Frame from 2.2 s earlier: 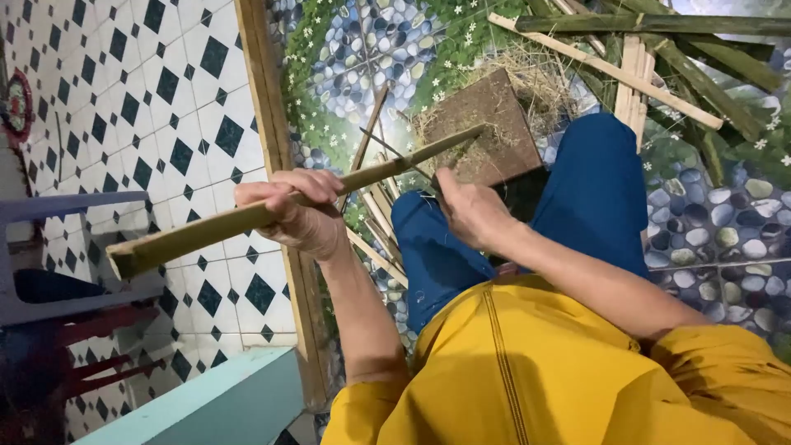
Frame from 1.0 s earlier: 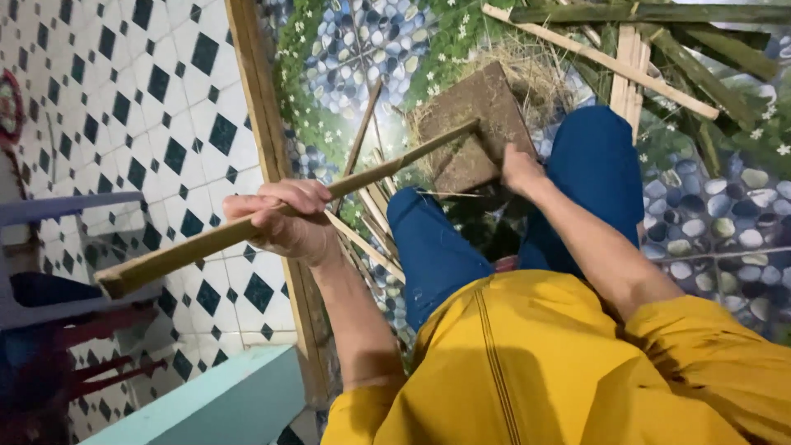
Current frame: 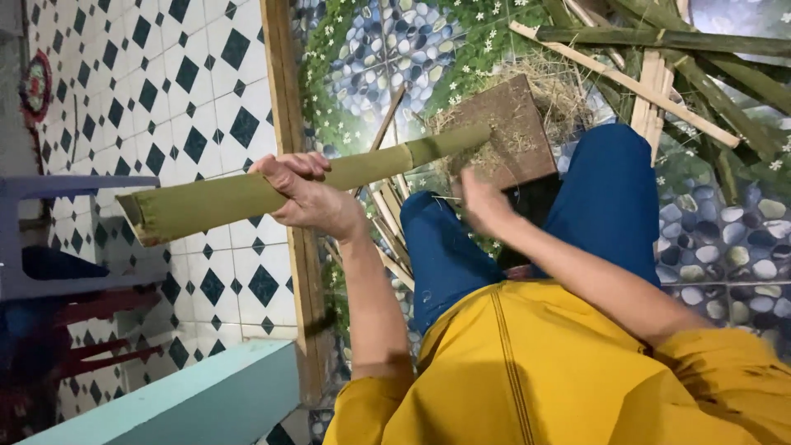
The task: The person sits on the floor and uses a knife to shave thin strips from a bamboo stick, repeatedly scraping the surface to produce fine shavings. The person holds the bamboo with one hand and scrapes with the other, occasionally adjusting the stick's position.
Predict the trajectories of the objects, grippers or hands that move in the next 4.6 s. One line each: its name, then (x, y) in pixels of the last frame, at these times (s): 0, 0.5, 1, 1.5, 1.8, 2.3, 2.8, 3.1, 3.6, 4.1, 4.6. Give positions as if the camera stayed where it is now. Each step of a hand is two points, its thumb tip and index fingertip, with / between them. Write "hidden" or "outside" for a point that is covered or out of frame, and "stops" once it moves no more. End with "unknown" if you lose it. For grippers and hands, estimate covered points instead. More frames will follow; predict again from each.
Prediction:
long split bamboo strip: (340, 174) (330, 169) (361, 65) (431, 139) (459, 226) (464, 233) (465, 225) (462, 227) (463, 222) (460, 225) (457, 234)
dark-bladed knife: (447, 173) (498, 149) (518, 140) (537, 133) (495, 179) (499, 172) (490, 186) (501, 159) (478, 178) (470, 196) (504, 120)
left hand: (261, 162)/(284, 159) (250, 154)/(285, 155) (430, 102)/(432, 91) (431, 169)/(434, 174) (464, 224)/(470, 216) (471, 236)/(472, 227) (470, 237)/(471, 229) (481, 247)/(457, 215) (469, 240)/(463, 216) (466, 242)/(462, 216) (465, 249)/(464, 225)
right hand: (467, 205)/(463, 194) (508, 185)/(513, 175) (520, 185)/(526, 171) (534, 169)/(548, 146) (511, 207)/(511, 183) (513, 190)/(533, 188) (504, 198)/(521, 187) (508, 177)/(530, 176) (494, 190)/(514, 185) (493, 203)/(509, 197) (511, 137)/(533, 135)

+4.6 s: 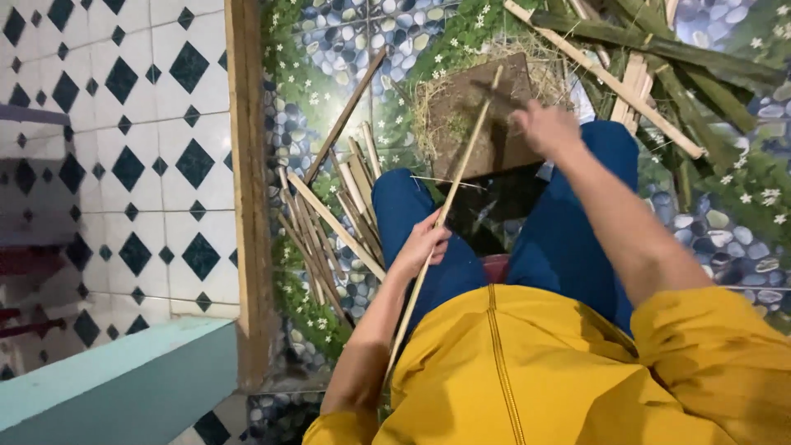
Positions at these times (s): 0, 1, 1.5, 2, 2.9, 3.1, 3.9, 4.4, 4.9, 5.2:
long split bamboo strip: (442, 216) (431, 230) (433, 226) (430, 231) (429, 235) (430, 232) (432, 233) (424, 236) stops
dark-bladed knife: (504, 99) (440, 198) (477, 127) (467, 126) (452, 173) (489, 115) (454, 162) (437, 202) (468, 121) (478, 103)
left hand: (451, 233)/(449, 208) (435, 228)/(438, 229) (436, 237)/(430, 230) (432, 240)/(428, 236) (435, 235)/(437, 234) (435, 233)/(440, 234) (429, 226)/(443, 231) (420, 223)/(436, 230) (420, 230)/(434, 237) (422, 234)/(436, 240)
right hand: (510, 118)/(530, 120) (464, 207)/(476, 193) (485, 143)/(505, 141) (486, 138)/(505, 138) (471, 185)/(490, 176) (500, 135)/(518, 135) (473, 174)/(490, 169) (459, 210)/(472, 196) (480, 137)/(499, 136) (482, 119)/(501, 124)

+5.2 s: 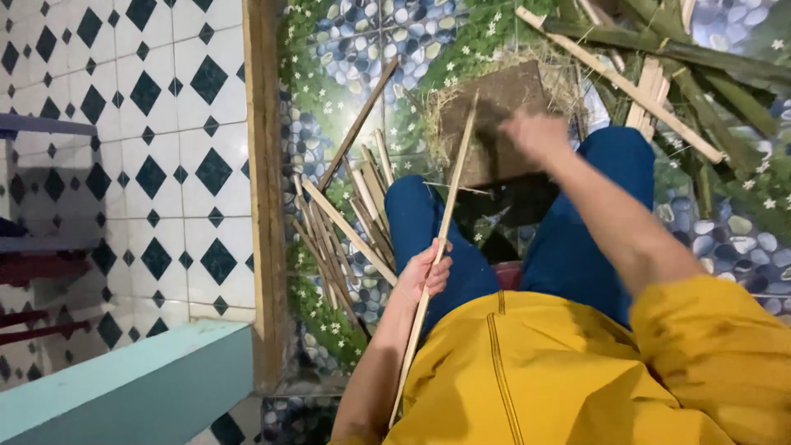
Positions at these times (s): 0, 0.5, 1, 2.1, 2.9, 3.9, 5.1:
long split bamboo strip: (440, 247) (446, 239) (449, 233) (449, 233) (448, 237) (452, 236) (459, 219)
dark-bladed knife: (492, 111) (465, 205) (465, 203) (465, 210) (512, 84) (525, 101) (479, 185)
left hand: (435, 241)/(450, 247) (444, 222)/(457, 235) (446, 219)/(458, 233) (448, 223)/(458, 235) (447, 229)/(452, 243) (454, 232)/(461, 233) (452, 246)/(445, 230)
right hand: (496, 126)/(515, 131) (487, 220)/(502, 212) (484, 214)/(503, 207) (490, 223)/(504, 211) (518, 94)/(545, 113) (529, 120)/(553, 122) (494, 197)/(511, 187)

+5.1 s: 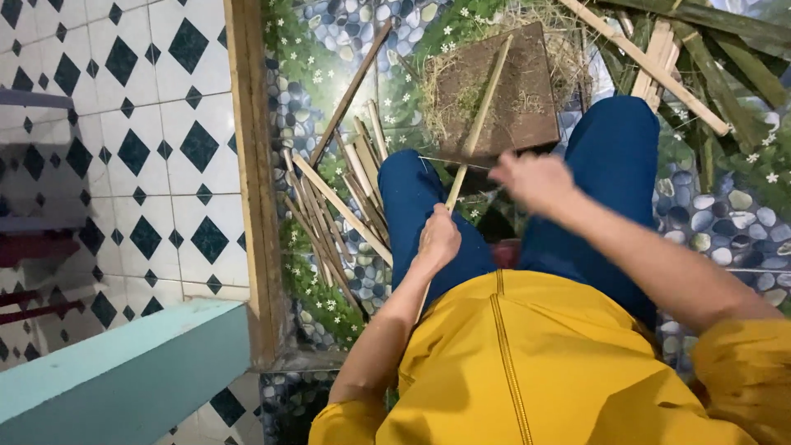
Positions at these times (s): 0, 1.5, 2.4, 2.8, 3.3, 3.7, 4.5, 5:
long split bamboo strip: (452, 198) (442, 214) (445, 214) (442, 213) (443, 198) (445, 196) (445, 201) (452, 193)
dark-bladed knife: (473, 163) (512, 55) (507, 41) (521, 46) (447, 188) (481, 131) (468, 174) (440, 220)
left hand: (446, 226)/(439, 209) (441, 218)/(445, 218) (447, 219)/(445, 208) (443, 219)/(448, 215) (451, 211)/(457, 214) (451, 211)/(454, 212) (443, 243)/(447, 230) (452, 231)/(452, 222)
right hand: (488, 175)/(506, 165) (522, 67)/(545, 74) (516, 60)/(536, 65) (523, 71)/(547, 77) (470, 195)/(483, 179) (499, 149)/(521, 140) (484, 191)/(504, 186) (466, 234)/(483, 223)

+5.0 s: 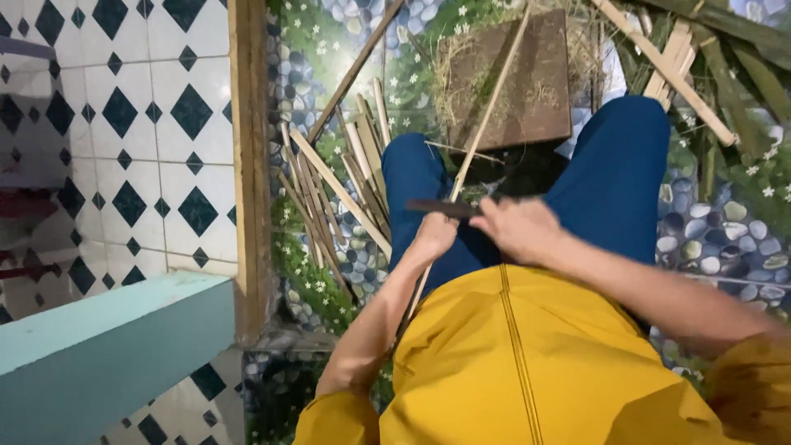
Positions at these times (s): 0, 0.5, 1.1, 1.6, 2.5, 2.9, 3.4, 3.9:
dark-bladed knife: (447, 208) (500, 135) (454, 207) (490, 145) (466, 182) (454, 195) (486, 149) (478, 175)
left hand: (457, 220)/(457, 211) (460, 220)/(451, 207) (458, 219)/(458, 215) (464, 219)/(457, 210) (458, 217)/(461, 210) (455, 217)/(460, 221) (448, 226)/(447, 215) (441, 199)/(459, 202)
right hand: (473, 223)/(491, 214) (519, 159)/(542, 150) (477, 223)/(495, 211) (509, 167)/(531, 159) (492, 201)/(513, 190) (480, 212)/(494, 195) (499, 170)/(524, 171) (490, 197)/(515, 196)

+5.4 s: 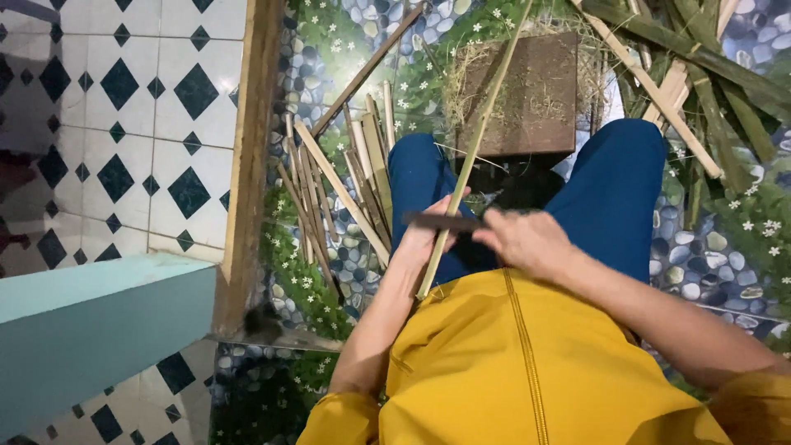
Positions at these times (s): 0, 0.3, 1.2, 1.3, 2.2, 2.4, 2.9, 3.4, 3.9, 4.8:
long split bamboo strip: (475, 146) (474, 145) (465, 157) (466, 157) (438, 195) (434, 201) (434, 205) (449, 197) (467, 191) (457, 203)
dark-bladed knife: (447, 222) (471, 174) (506, 133) (489, 147) (498, 99) (532, 49) (536, 35) (506, 130) (492, 145) (547, 67)
left hand: (449, 198)/(468, 191) (452, 202)/(465, 199) (451, 224)/(455, 215) (449, 223)/(461, 216) (408, 282)/(421, 277) (409, 279)/(422, 277) (413, 278)/(421, 277) (426, 250)/(433, 239) (448, 238)/(454, 207) (437, 250)/(438, 222)
right hand: (477, 237)/(496, 230) (495, 190)/(518, 187) (512, 155)/(536, 164) (506, 167)/(523, 169) (511, 109)/(523, 106) (542, 61)/(564, 73) (546, 57)/(552, 77) (516, 149)/(530, 164) (511, 162)/(533, 164) (556, 87)/(575, 99)

